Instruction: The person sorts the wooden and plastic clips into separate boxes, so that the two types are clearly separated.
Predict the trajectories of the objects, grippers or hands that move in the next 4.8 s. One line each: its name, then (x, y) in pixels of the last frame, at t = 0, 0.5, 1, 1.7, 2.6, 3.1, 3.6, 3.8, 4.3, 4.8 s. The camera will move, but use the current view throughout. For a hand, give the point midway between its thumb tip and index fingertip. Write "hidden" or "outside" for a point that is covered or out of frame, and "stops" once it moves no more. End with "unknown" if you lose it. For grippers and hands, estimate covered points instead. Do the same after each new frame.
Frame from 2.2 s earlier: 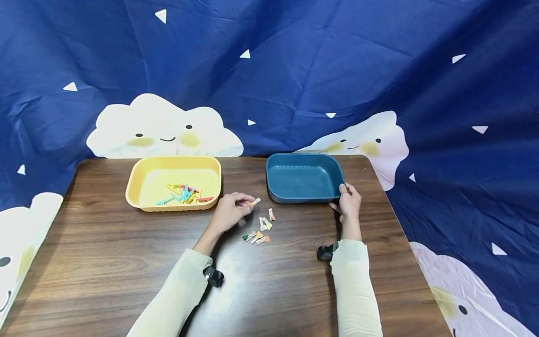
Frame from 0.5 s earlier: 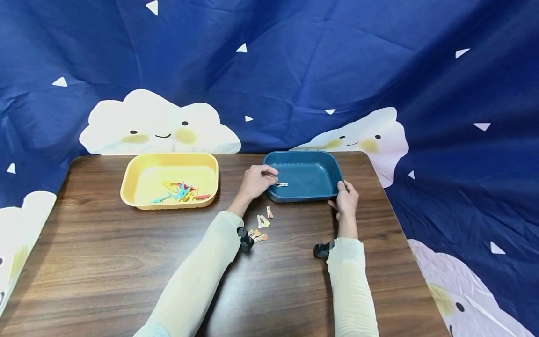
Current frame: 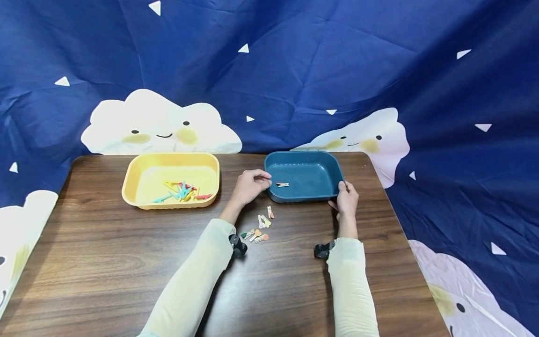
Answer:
wooden clip with pink decoration: (270, 213) (270, 213) (270, 213) (269, 212) (264, 202) (263, 195) (269, 189) (272, 185) (282, 183) (288, 184)
left hand: (277, 180) (276, 196) (278, 207) (278, 211) (277, 203) (273, 197) (279, 190) (281, 188) (289, 183) (296, 185)

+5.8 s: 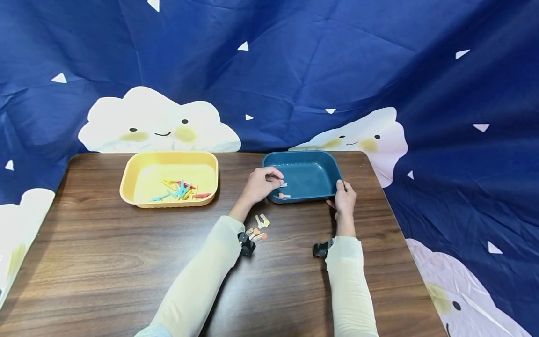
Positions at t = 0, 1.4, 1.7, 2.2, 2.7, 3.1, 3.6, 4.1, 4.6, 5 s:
wooden clip with yellow decoration: (264, 220) (264, 220) (264, 220) (268, 218) (267, 213) (266, 209) (262, 194) (269, 184) (278, 180) (282, 181)
left hand: (289, 180) (275, 209) (273, 217) (273, 217) (273, 213) (271, 210) (267, 196) (274, 185) (283, 182) (285, 181)

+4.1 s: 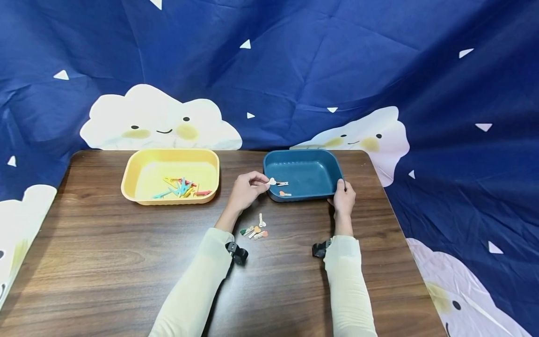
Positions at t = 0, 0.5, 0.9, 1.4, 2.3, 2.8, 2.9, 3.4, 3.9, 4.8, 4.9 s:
wooden clip with yellow decoration: (270, 183) (279, 179) (283, 180) (284, 183) (284, 188) stops
left hand: (275, 184) (284, 180) (286, 179) (287, 182) (277, 186) (269, 198) (269, 199) (271, 213) (271, 219) (263, 211) (263, 210)

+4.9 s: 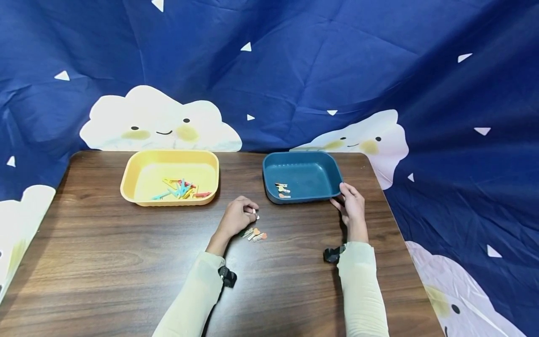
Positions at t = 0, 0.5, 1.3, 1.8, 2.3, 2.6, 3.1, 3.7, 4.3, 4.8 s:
wooden clip with white decoration: (255, 214) (262, 203) (274, 190) (282, 188) (286, 186) (287, 187) stops
left hand: (263, 212) (269, 201) (281, 188) (289, 184) (293, 182) (294, 181) (289, 180) (272, 199) (267, 222) (266, 231)

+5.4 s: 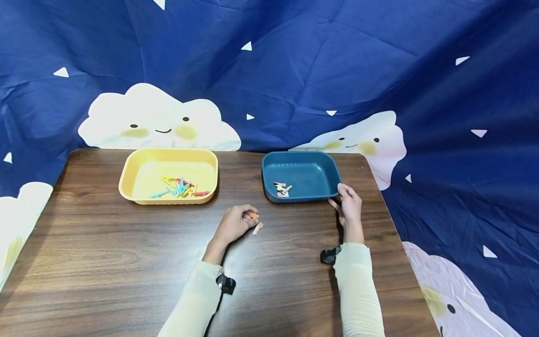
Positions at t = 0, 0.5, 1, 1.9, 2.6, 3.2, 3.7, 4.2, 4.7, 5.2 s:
wooden clip with orange decoration: (253, 216) (253, 211) (255, 203) (266, 184) (275, 181) (283, 182) (285, 187) stops
left hand: (264, 217) (264, 212) (266, 205) (277, 185) (285, 184) (289, 182) (290, 183) (275, 192) (265, 202) (261, 215)

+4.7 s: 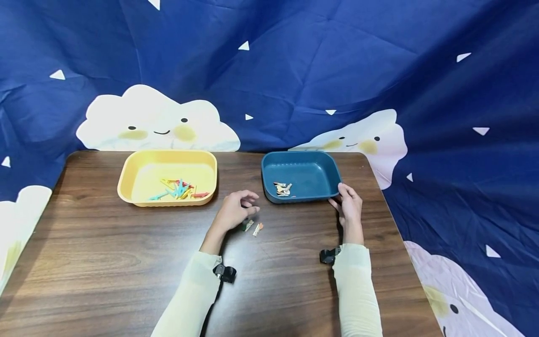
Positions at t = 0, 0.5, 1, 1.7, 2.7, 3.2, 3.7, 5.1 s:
wooden clip with green decoration: (248, 226) (248, 226) (249, 222) (251, 214) (255, 209) (261, 199) (267, 190) (279, 191)
left hand: (265, 203) (261, 216) (258, 220) (259, 214) (264, 208) (269, 199) (275, 189) (286, 178)

